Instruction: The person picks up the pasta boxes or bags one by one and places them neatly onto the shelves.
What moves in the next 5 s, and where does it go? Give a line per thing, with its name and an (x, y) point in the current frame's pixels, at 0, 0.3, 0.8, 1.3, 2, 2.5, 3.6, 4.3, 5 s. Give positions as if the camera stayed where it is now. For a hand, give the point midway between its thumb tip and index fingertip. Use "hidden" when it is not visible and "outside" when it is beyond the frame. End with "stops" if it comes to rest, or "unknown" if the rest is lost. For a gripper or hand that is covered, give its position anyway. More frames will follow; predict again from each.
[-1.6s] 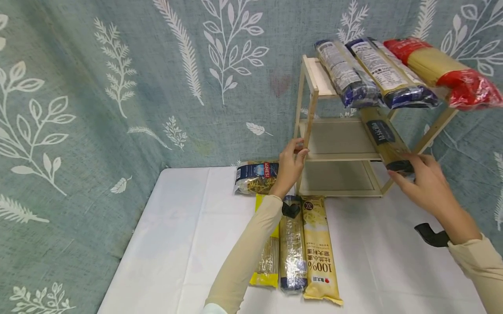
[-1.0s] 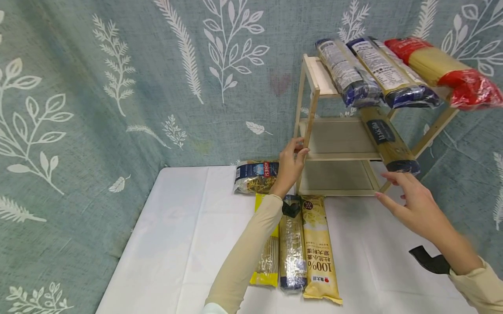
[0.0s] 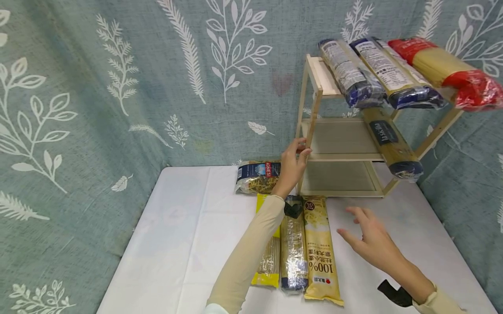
pale gold 100% pasta bag: (320, 249) (320, 249) (320, 249) (319, 246) (321, 245) (329, 243) (363, 224) (371, 195) (367, 152)
right hand: (330, 219) (320, 227) (306, 245) (306, 253) (311, 251) (321, 250) (364, 241) (371, 212) (362, 163)

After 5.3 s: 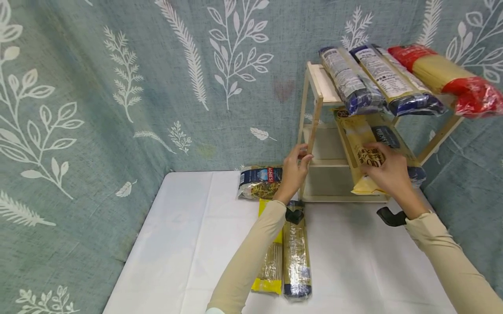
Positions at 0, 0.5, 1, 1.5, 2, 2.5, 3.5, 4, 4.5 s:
right hand: (353, 155) (357, 149) (350, 152) (353, 160) (352, 178) (344, 207) (301, 245) (283, 259) (283, 259)

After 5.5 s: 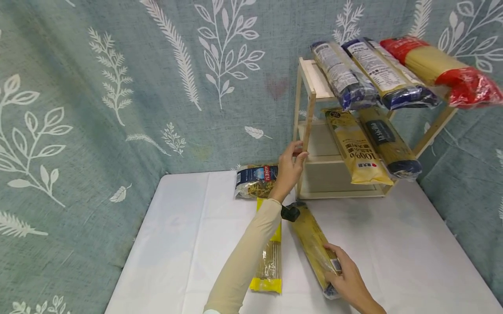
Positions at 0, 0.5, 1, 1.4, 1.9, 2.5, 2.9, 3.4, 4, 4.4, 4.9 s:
clear spaghetti bag with blue ends: (316, 249) (333, 247) (350, 242) (362, 230) (364, 203) (351, 160) (339, 142) (323, 137) (320, 139) stops
left hand: (296, 146) (296, 147) (297, 147) (297, 147) (296, 147) (297, 147) (296, 147) (296, 147) (297, 147) (296, 147) (287, 162)
right hand: (315, 257) (337, 259) (358, 259) (372, 249) (375, 223) (356, 179) (336, 152) (320, 145) (313, 145) (310, 155) (354, 139)

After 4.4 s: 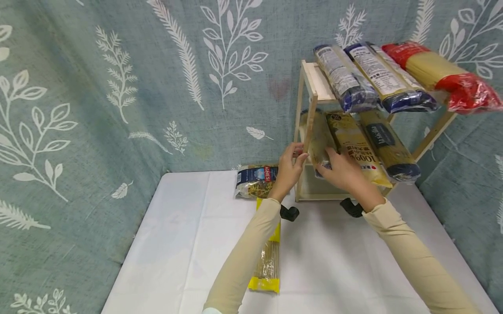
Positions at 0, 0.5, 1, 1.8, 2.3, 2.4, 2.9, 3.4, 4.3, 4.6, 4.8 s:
bright yellow spaghetti bag: (270, 249) (270, 249) (270, 249) (269, 243) (282, 245) (287, 246) (313, 239) (322, 212) (314, 182) (311, 177) (312, 178)
left hand: (297, 148) (287, 162) (258, 218) (263, 253) (275, 256) (280, 257) (305, 253) (314, 225) (310, 194) (310, 189) (311, 190)
right hand: (311, 157) (354, 141) unknown

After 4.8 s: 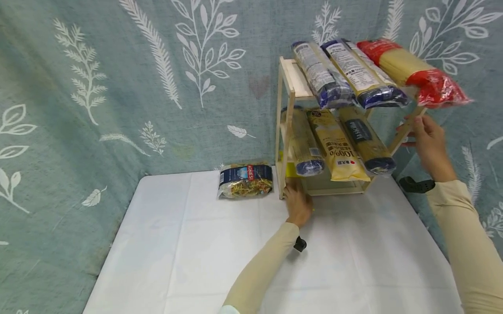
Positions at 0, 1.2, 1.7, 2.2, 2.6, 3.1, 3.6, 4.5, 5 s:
Agnesi tricolor pasta bag: (246, 181) (246, 181) (246, 181) (248, 181) (249, 180) (252, 185) (252, 199) (263, 225) (299, 215)
left hand: (293, 187) (265, 188) (241, 180) (230, 179) (230, 180) (234, 189) (236, 202) (248, 228) (282, 217)

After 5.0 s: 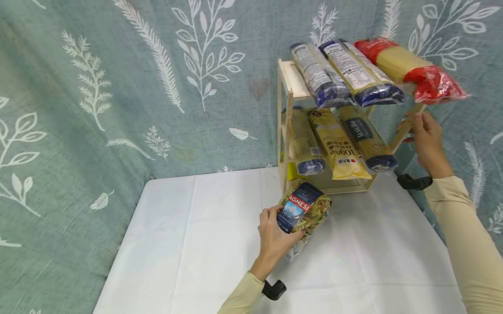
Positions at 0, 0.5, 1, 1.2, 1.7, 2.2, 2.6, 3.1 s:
Agnesi tricolor pasta bag: (301, 215) (325, 195) (338, 186) (339, 186) (330, 179) stops
left hand: (284, 217) (308, 196) (317, 172) (320, 175) (316, 172) (317, 169) (312, 170) (310, 174)

